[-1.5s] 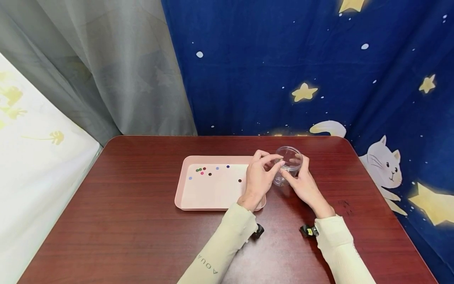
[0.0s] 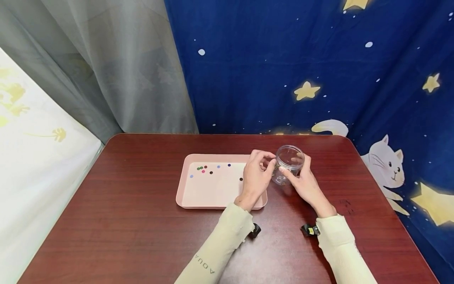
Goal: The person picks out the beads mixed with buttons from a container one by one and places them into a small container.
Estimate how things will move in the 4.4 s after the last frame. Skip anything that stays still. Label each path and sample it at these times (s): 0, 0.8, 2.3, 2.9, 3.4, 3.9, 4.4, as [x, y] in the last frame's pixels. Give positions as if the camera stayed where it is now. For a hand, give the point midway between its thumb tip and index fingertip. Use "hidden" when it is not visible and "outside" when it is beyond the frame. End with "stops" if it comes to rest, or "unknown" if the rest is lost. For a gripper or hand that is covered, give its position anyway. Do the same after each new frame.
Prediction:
left hand: [271, 159] [263, 161] [254, 166] [253, 167] [252, 170] stops

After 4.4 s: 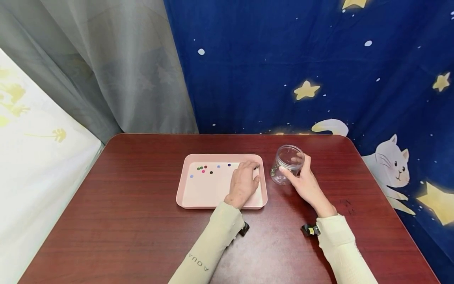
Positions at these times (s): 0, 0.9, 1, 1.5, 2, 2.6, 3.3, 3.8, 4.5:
small dark blue bead: [256, 168] [256, 175] [256, 175] [257, 175] [259, 170] [266, 164] [274, 160] [278, 158] [282, 157]
left hand: [255, 171] [255, 175] [255, 176] [255, 176] [255, 170] [261, 164] [270, 161] [275, 159] [278, 157]

